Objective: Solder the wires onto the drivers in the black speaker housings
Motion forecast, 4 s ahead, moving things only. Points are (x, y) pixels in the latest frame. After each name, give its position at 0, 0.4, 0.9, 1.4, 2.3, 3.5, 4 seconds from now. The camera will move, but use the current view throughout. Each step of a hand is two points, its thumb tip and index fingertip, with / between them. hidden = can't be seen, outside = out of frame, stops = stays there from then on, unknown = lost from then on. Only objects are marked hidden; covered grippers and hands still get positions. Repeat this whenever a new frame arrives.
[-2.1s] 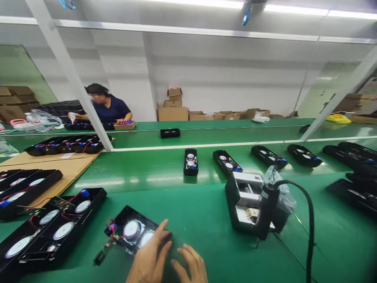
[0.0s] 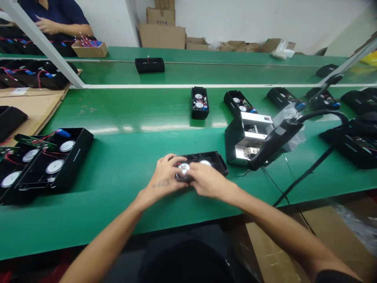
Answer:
black electric screwdriver: (274, 144) (274, 144) (274, 144) (274, 144) (274, 144) (308, 137) (285, 163)
left hand: (187, 184)/(184, 179) (186, 176)/(181, 167) (186, 176)/(180, 168) (185, 183)/(184, 173) (184, 185)/(195, 172) (197, 186)/(191, 180) (199, 186)/(192, 182)
right hand: (192, 181)/(187, 178) (189, 175)/(190, 170) (188, 177)/(190, 170) (190, 182)/(187, 180) (194, 184)/(192, 186) (271, 138)/(284, 132) (240, 161)/(252, 151)

